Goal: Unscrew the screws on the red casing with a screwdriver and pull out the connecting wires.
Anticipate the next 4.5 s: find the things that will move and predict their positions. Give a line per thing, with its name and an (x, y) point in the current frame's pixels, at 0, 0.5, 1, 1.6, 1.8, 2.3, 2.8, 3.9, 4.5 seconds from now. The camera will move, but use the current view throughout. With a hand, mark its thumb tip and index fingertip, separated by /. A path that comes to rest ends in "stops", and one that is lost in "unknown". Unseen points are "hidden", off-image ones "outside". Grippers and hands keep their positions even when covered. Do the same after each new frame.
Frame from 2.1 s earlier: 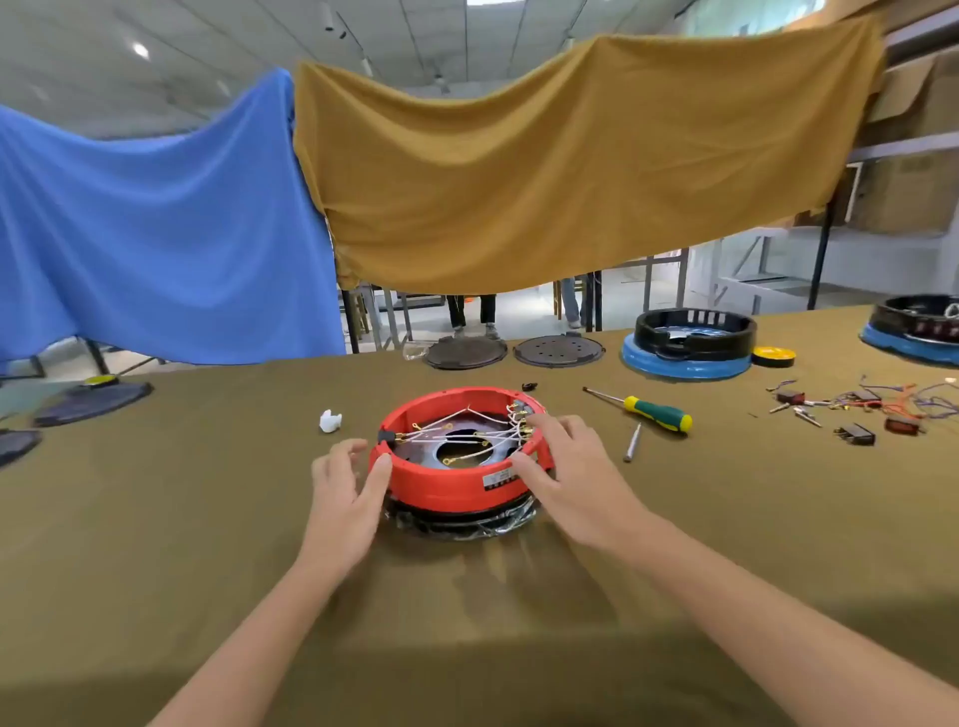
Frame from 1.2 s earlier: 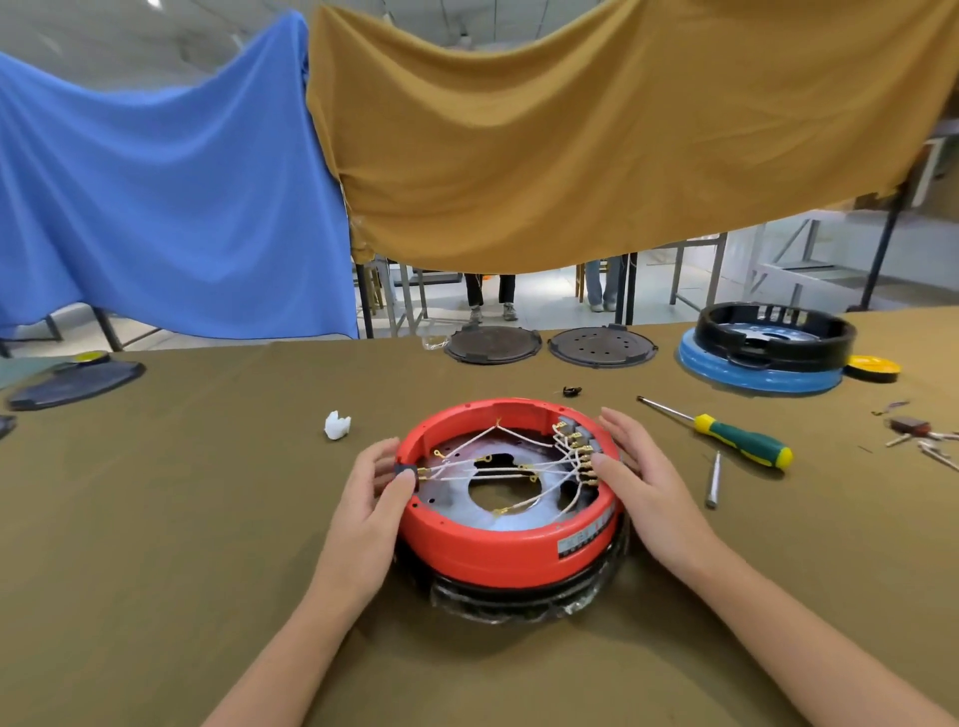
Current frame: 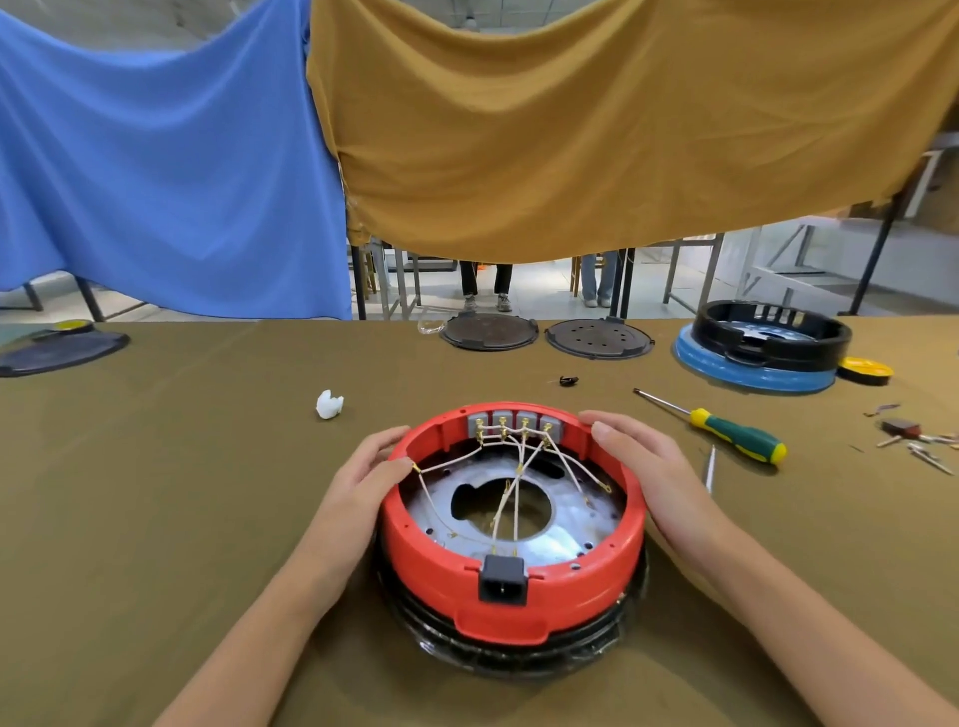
round red casing with black base: (511, 532) (512, 534) (525, 512) (531, 525) (528, 526) (495, 550) (445, 550) stops
slim gray screwdriver: (710, 469) (710, 450) (710, 430) (549, 361) (528, 362) (533, 360) (525, 391) (527, 413) (524, 416)
white wire with brass terminals: (517, 499) (506, 506) hidden hidden hidden (467, 490) (446, 480) hidden hidden
white wire with brass ring terminal: (502, 510) hidden hidden hidden hidden (480, 489) (448, 489) hidden hidden
left hand: (409, 462)/(421, 430) (419, 467)/(408, 464) (426, 430)/(435, 423) (441, 429)/(461, 415) (442, 441)/(457, 413) (418, 447)/(459, 420) (417, 421)/(448, 411) (484, 445)/(476, 446) (482, 438)/(483, 450)
right hand: (594, 425)/(573, 417) (667, 430)/(674, 440) (718, 445)/(719, 456) (549, 346)/(538, 359) (527, 345)/(521, 359) (540, 343)/(527, 357) (522, 382)/(519, 389) (523, 390)/(522, 415) (514, 400)/(511, 420)

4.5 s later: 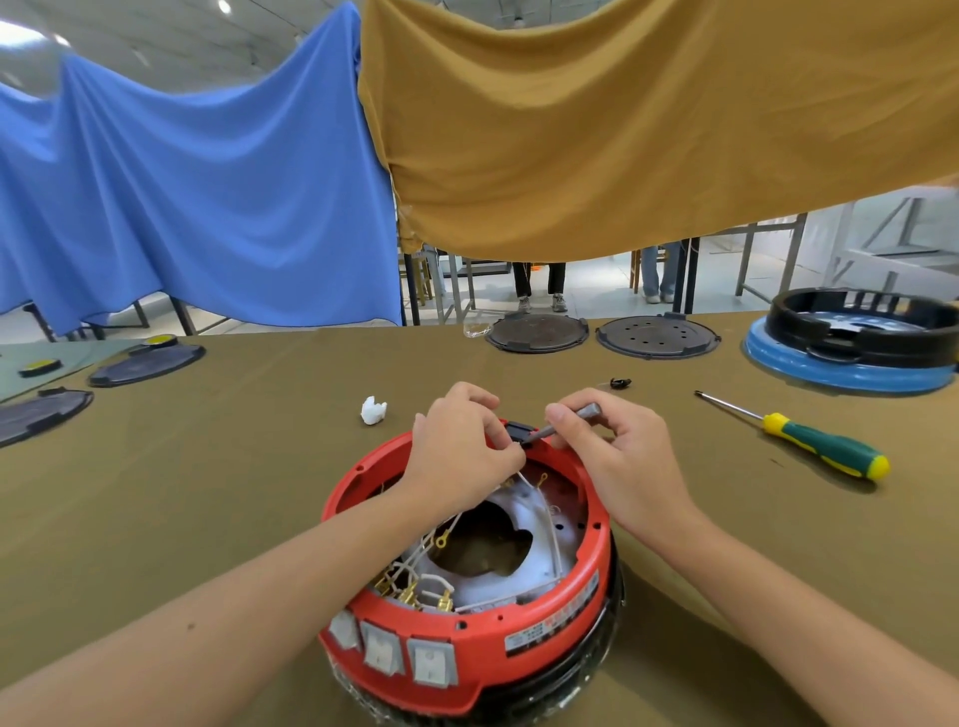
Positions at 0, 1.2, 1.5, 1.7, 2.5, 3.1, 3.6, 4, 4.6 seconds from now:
slim gray screwdriver: (560, 424) (567, 427) (568, 425) (562, 431) (563, 431) (568, 424) (566, 426) (568, 423) (585, 402)
left hand: (518, 447)/(519, 460) (515, 447)/(515, 461) (516, 449)/(515, 461) (517, 447)/(516, 460) (516, 448)/(513, 458) (514, 449)/(513, 460) (516, 450)/(512, 461) (513, 451)/(509, 464) (495, 422)/(486, 443)
right hand: (550, 407)/(546, 429) (567, 409)/(557, 427) (569, 409)/(559, 427) (558, 419)/(550, 426) (550, 421)/(547, 427) (569, 409)/(559, 424) (565, 409)/(557, 425) (569, 404)/(558, 422) (602, 376)/(573, 396)

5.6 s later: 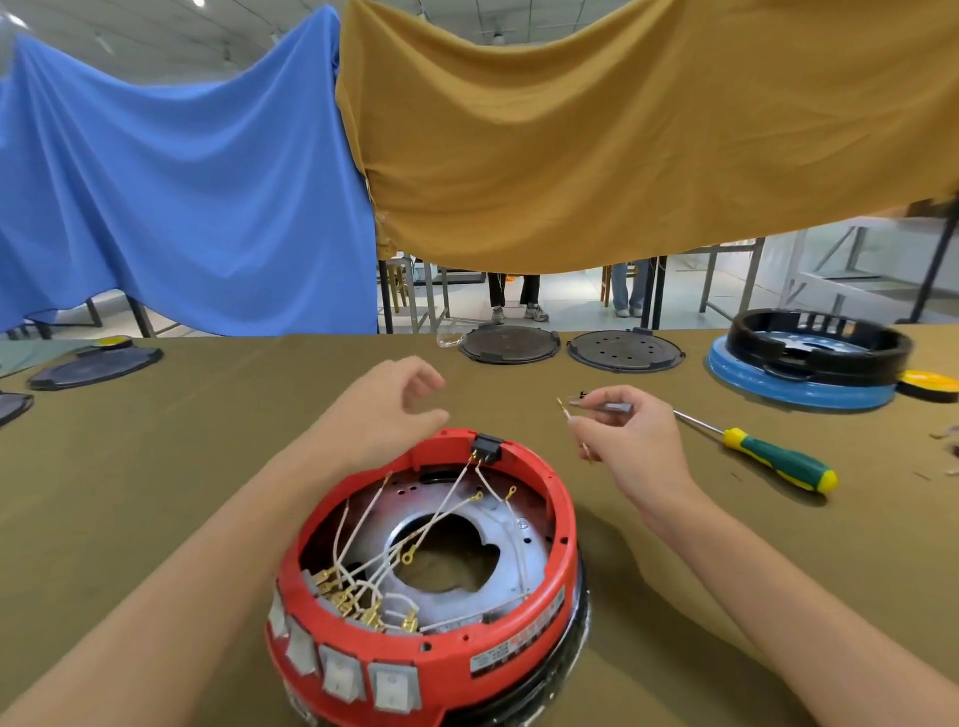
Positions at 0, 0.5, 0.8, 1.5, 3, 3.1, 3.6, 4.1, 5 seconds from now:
round red casing with black base: (429, 582) (420, 587) (415, 591) (397, 603) (408, 610) stops
slim gray screwdriver: (602, 406) (597, 398) (545, 410) (525, 440) (519, 457) (523, 450) (517, 466) stops
white wire with brass terminals: (571, 421) (575, 484) stops
white wire with brass ring terminal: (442, 510) (434, 520) (438, 518) (426, 525) stops
left hand: (446, 410)/(446, 391) (402, 438)/(427, 441) (420, 438)/(436, 441) (452, 463)/(454, 461) (485, 474)/(483, 482) stops
right hand: (578, 425)/(581, 408) (599, 393)/(583, 393) (550, 396)/(542, 408) (521, 417)/(526, 439) (511, 441)/(513, 456) (513, 435)/(518, 453) (502, 456)/(508, 461) (497, 462)/(508, 471) (506, 454)/(508, 460)

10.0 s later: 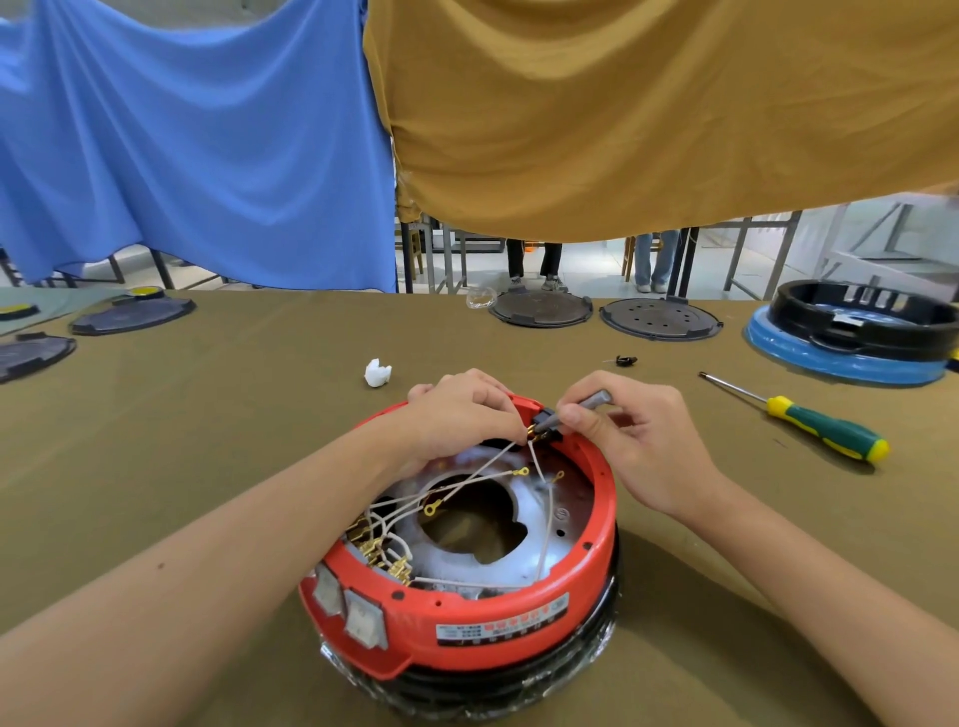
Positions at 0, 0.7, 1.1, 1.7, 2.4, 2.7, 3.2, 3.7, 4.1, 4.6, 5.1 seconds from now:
round red casing with black base: (460, 550) (460, 550) (460, 550) (460, 550) (460, 550) (454, 538) (467, 533) (492, 553) (529, 550) (533, 562) (516, 541)
slim gray screwdriver: (571, 412) (577, 405) (583, 394) (622, 350) (657, 336) (653, 392) (599, 372) (601, 367) (596, 380) (592, 390) (601, 377)
white wire with brass ring terminal: (481, 471) (478, 471) (472, 460) (449, 375) (616, 347) (625, 416) (624, 423) (623, 431) hidden hidden hidden
left hand: (529, 427)/(527, 436) (526, 431)/(523, 440) (530, 425)/(527, 435) (465, 322)/(453, 340) (544, 365)/(542, 353) (456, 401)/(468, 397) (420, 388)/(419, 373) (435, 415)/(464, 395) (423, 443)/(433, 406) (405, 474)/(454, 438) (431, 422)/(453, 402)
right hand: (563, 400)/(557, 412) (577, 391)/(572, 403) (587, 376)/(578, 393) (633, 337)/(608, 349) (622, 351)/(643, 353) (632, 414)/(638, 409) (571, 394)/(580, 387) (583, 382)/(590, 385) (580, 413)/(585, 390) (586, 407)/(591, 404) (588, 394)/(592, 392)

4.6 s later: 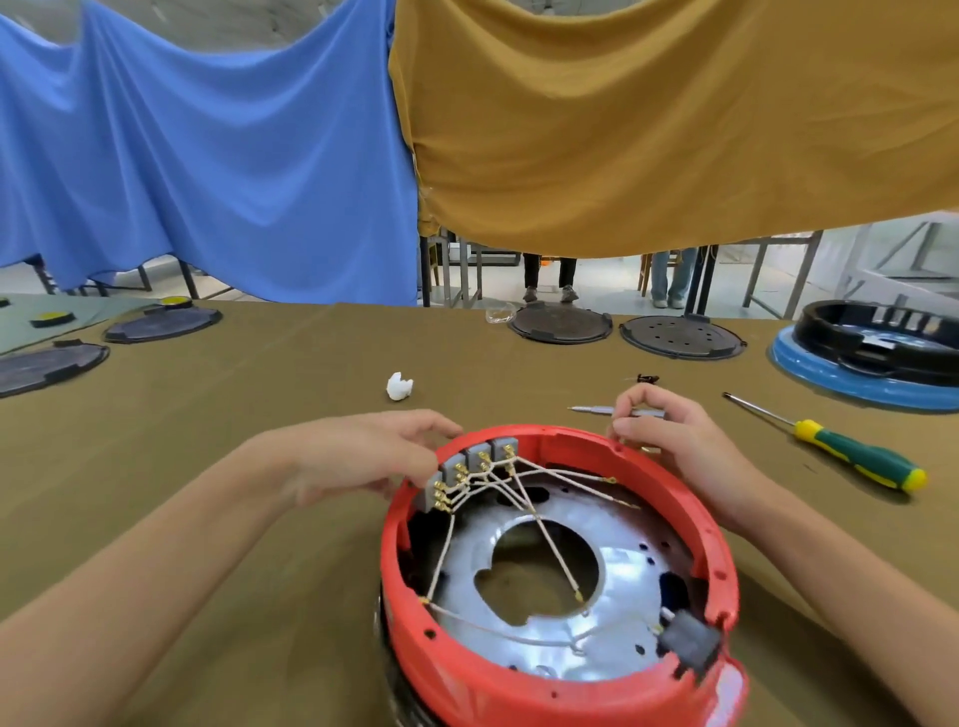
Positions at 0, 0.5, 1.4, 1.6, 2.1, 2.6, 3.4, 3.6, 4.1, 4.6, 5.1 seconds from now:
round red casing with black base: (559, 585) (540, 563) (517, 545) (520, 546) (518, 552) (506, 556) (485, 560) (482, 558) (482, 560) (474, 552) (476, 553)
slim gray screwdriver: (617, 411) (627, 398) (560, 370) (545, 387) (542, 389) (564, 381) (579, 386) (573, 387) stops
left hand: (432, 491)/(479, 456) (456, 438)/(477, 419) (509, 450)/(498, 431) (512, 449)/(502, 443) (509, 450)/(500, 438) (490, 419)/(520, 410) (523, 426)/(527, 448) (536, 427)/(535, 440) (538, 431)/(541, 442) (546, 431)/(546, 443) (538, 433)/(548, 445)
right hand: (611, 427)/(616, 425) (613, 415)/(617, 413) (548, 348)/(546, 371) (531, 371)/(531, 387) (529, 372)/(531, 391) (555, 358)/(551, 383) (570, 357)/(573, 391) (563, 361)/(566, 393) (546, 368)/(551, 392) (553, 355)/(562, 393) (558, 354)/(562, 386)

